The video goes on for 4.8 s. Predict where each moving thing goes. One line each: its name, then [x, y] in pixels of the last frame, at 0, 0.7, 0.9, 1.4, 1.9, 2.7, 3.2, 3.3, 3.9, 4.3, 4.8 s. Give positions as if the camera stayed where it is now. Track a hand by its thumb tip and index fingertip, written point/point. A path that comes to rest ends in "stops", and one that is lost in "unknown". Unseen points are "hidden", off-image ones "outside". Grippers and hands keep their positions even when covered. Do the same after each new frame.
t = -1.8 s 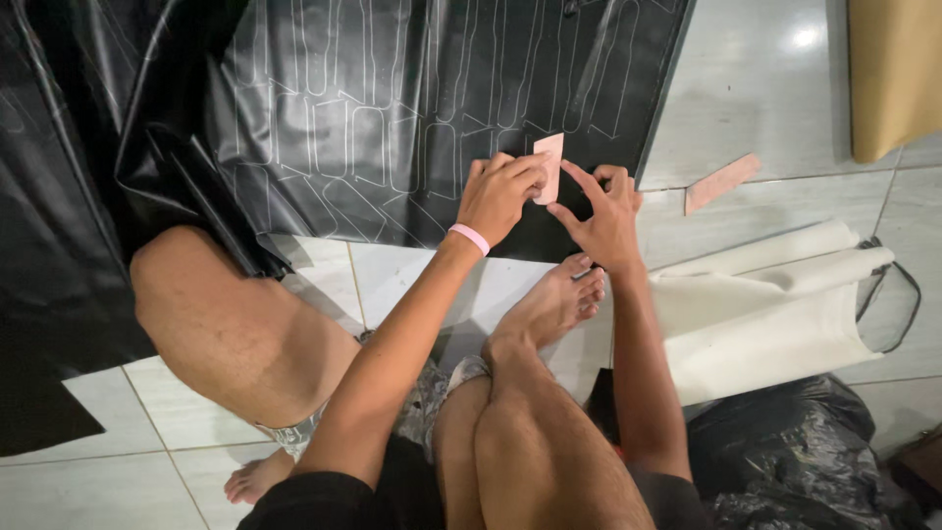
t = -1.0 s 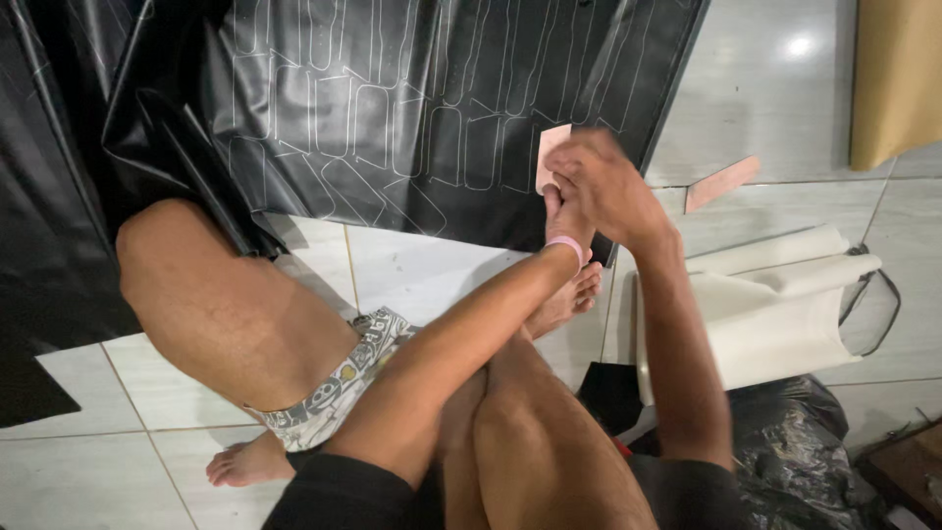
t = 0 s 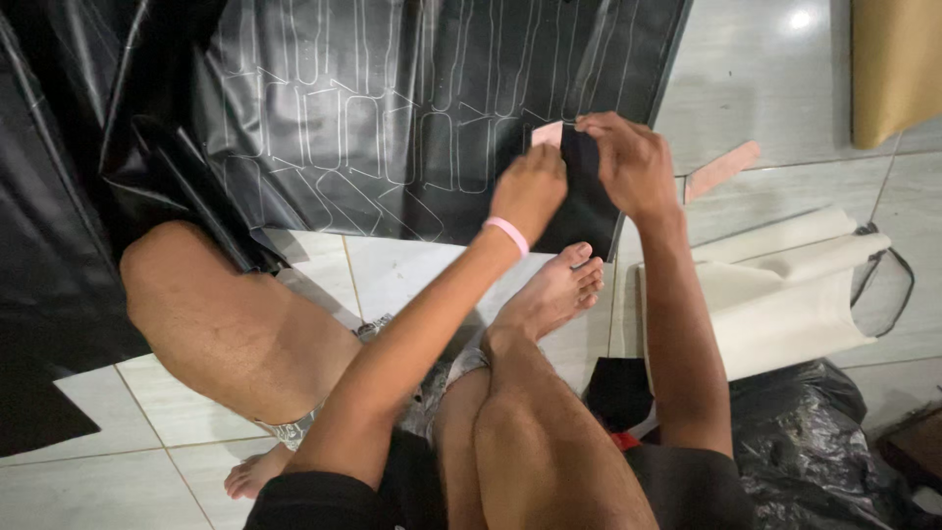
short pink pattern template: [546, 141] [548, 157] [575, 143] [581, 163] [577, 157] [578, 158] [576, 154] [576, 154] [577, 152] [582, 159] [593, 148]
marking pen: [580, 128] [579, 191] [645, 182] [653, 181] [653, 181] [666, 176] [644, 158] [640, 154] [610, 129] [595, 203] [648, 185]
left hand: [551, 175]/[551, 162] [538, 169]/[545, 153] [561, 151]/[564, 143] [544, 176]/[554, 156] [539, 178]/[563, 157] [566, 176]/[569, 159] [574, 180]/[593, 165] [573, 180]/[591, 163] [592, 173]/[587, 155] [573, 172]/[580, 160] [586, 148]/[589, 145]
right hand: [604, 135]/[588, 130] [591, 204]/[585, 207] [628, 193]/[619, 197] [582, 202]/[599, 169] [578, 197]/[595, 165] [595, 190]/[613, 159] [604, 180]/[586, 175] [601, 184]/[581, 180] [633, 143]/[615, 138] [614, 223]/[598, 214] [657, 210]/[644, 207]

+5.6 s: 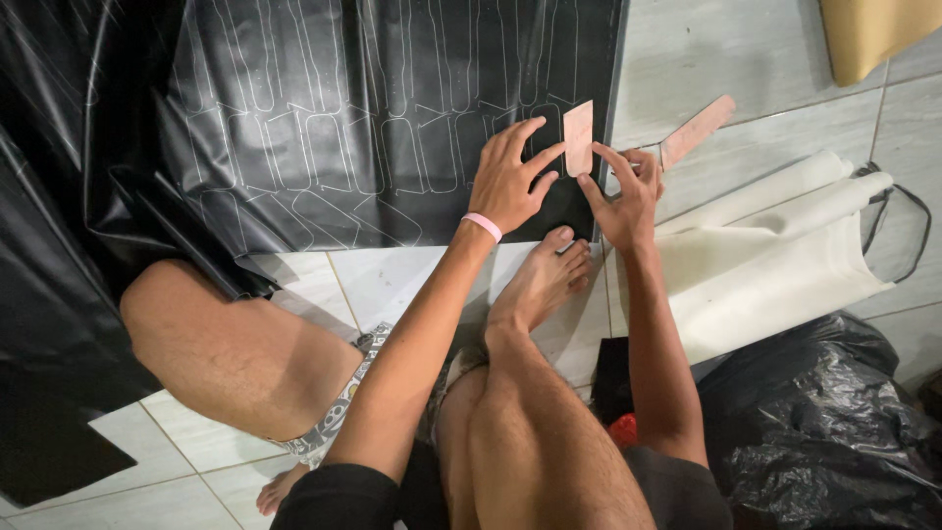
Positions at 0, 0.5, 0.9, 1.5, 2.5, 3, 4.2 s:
short pink pattern template: [578, 138] [578, 125] [624, 58] [496, 188] stops
left hand: [553, 177]/[563, 143] [480, 196]/[473, 173] [499, 261]/[490, 225] [450, 243]/[443, 232] [471, 247]/[469, 224] [489, 241]/[478, 209] [490, 242]/[479, 208]
right hand: [581, 183]/[597, 150] [572, 169]/[601, 133] [629, 97]/[655, 65] [525, 191]/[529, 176] [518, 193]/[525, 184] [527, 210]/[521, 180] [522, 219]/[519, 185]

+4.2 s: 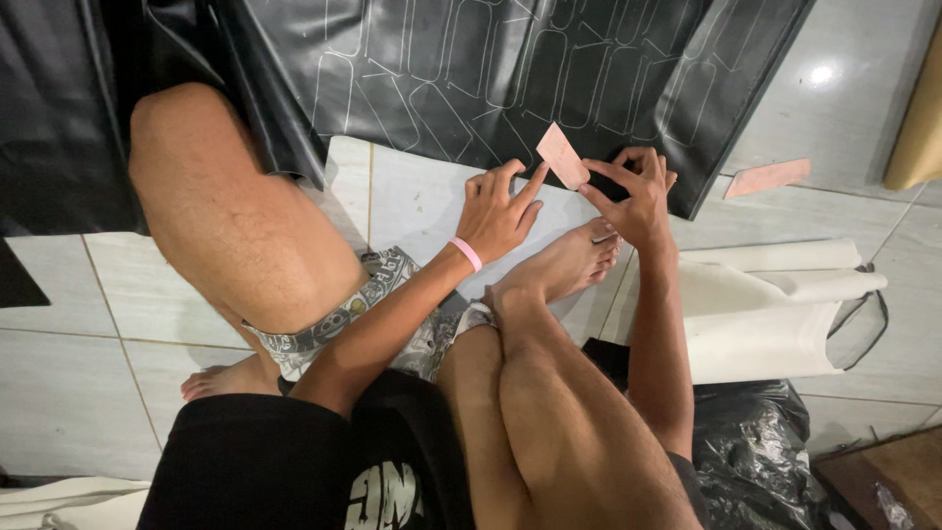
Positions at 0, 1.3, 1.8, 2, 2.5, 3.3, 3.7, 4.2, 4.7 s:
short pink pattern template: [562, 156] [556, 152] [557, 149] [568, 159] [569, 161] [567, 164] [625, 159] [595, 145] [503, 157]
black leather sheet with traced outlines: [383, 40] [383, 40] [383, 40] [383, 40] [383, 40] [383, 40] [383, 40] [390, 10] outside
marking pen: hidden hidden [579, 122] [578, 143] [574, 192] [627, 179] hidden hidden hidden
left hand: [537, 207]/[544, 169] [596, 216]/[580, 194] [597, 205]/[571, 171] [558, 178]/[561, 166] [566, 168]/[554, 169] [557, 168]/[557, 142] [620, 182]/[592, 153] [427, 95]/[391, 42] [340, 25]/outside
right hand: [577, 196]/[590, 163] [568, 150]/[555, 152] [602, 125]/[586, 121] [609, 170]/[592, 158] [597, 205]/[585, 203] [648, 201]/[639, 196] [668, 196]/[671, 186] [573, 170]/[616, 135] [520, 157]/[511, 151]

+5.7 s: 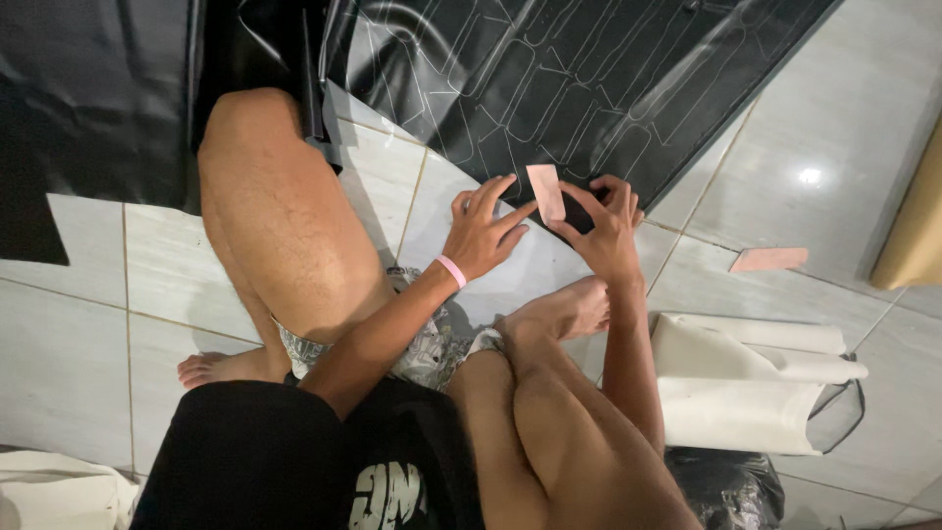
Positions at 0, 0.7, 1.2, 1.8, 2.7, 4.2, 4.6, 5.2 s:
marking pen: hidden hidden hidden hidden hidden [542, 224] [547, 226] [649, 230]
left hand: [523, 232]/[532, 206] [522, 230]/[531, 202] [520, 229]/[529, 201] [522, 226]/[528, 201] [556, 216]/[575, 192] [540, 201]/[535, 201] [542, 203]/[533, 203] [550, 196]/[540, 173]
right hand: [549, 227]/[562, 187] [548, 222]/[559, 188] [543, 222]/[558, 189] [542, 221]/[556, 190] [553, 215]/[546, 211] [557, 239]/[550, 235] [565, 237]/[557, 235] [660, 243]/[646, 241]

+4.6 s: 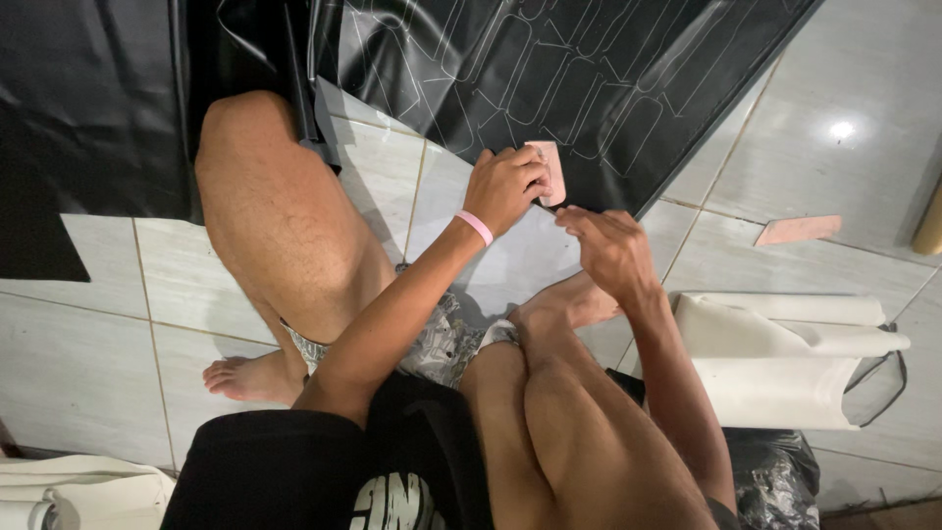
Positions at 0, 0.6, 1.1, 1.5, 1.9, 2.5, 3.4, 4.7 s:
short pink pattern template: [548, 172] [549, 171] [587, 195] stops
marking pen: [555, 212] [664, 208] [665, 206] [667, 205] [667, 206] [669, 206] hidden [611, 172]
left hand: [549, 188]/[540, 188] [557, 180]/[545, 156] [566, 235]/[572, 207] [564, 241]/[579, 214] [562, 241]/[578, 214] [562, 234]/[578, 212] [589, 223]/[629, 254] [606, 250]/[605, 235]
right hand: [575, 222]/[566, 222] [676, 222]/[661, 220] [593, 239]/[614, 195] [596, 236]/[609, 197] [594, 235]/[606, 198] [593, 235]/[605, 198] [622, 238]/[615, 235] [635, 187]/[619, 184]

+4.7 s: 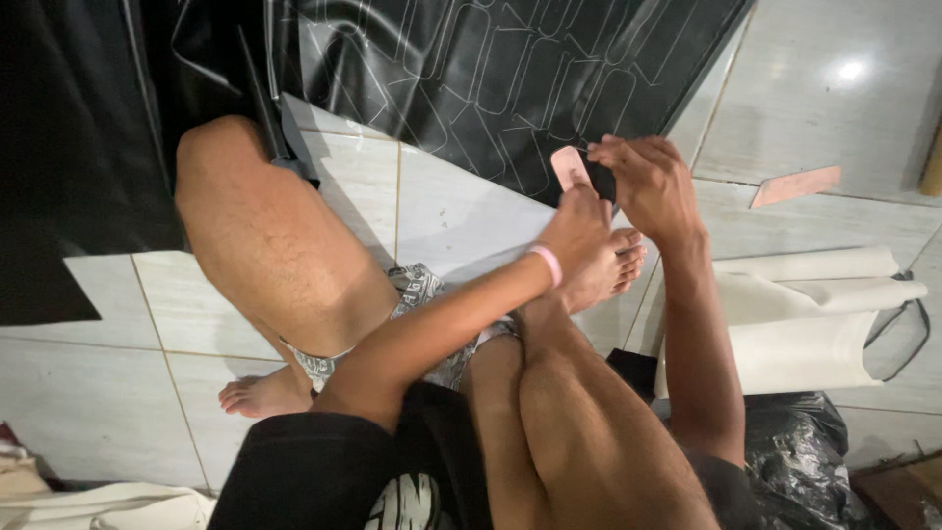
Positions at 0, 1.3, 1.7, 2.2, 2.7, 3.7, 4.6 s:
short pink pattern template: [571, 172] [494, 186] [530, 237] [534, 228] [528, 220] [527, 206] [530, 206]
long pink pattern template: [796, 185] [796, 185] [796, 185] [796, 185] [806, 190] [598, 87] [519, 67]
black leather sheet with traced outlines: [359, 52] [363, 48] [394, 41] [439, 53] [445, 70] stops
left hand: [599, 228]/[596, 213] [510, 194]/[486, 194] [534, 239]/[515, 234] [534, 237]/[526, 222] [529, 227]/[522, 216] [526, 214]/[517, 206] [532, 211]/[519, 205]
right hand: [617, 161]/[600, 161] [590, 185]/[606, 146] [754, 121]/[783, 91] [748, 111]/[782, 75] [791, 179]/[852, 198] [602, 131]/[607, 118] [528, 87]/[567, 35]

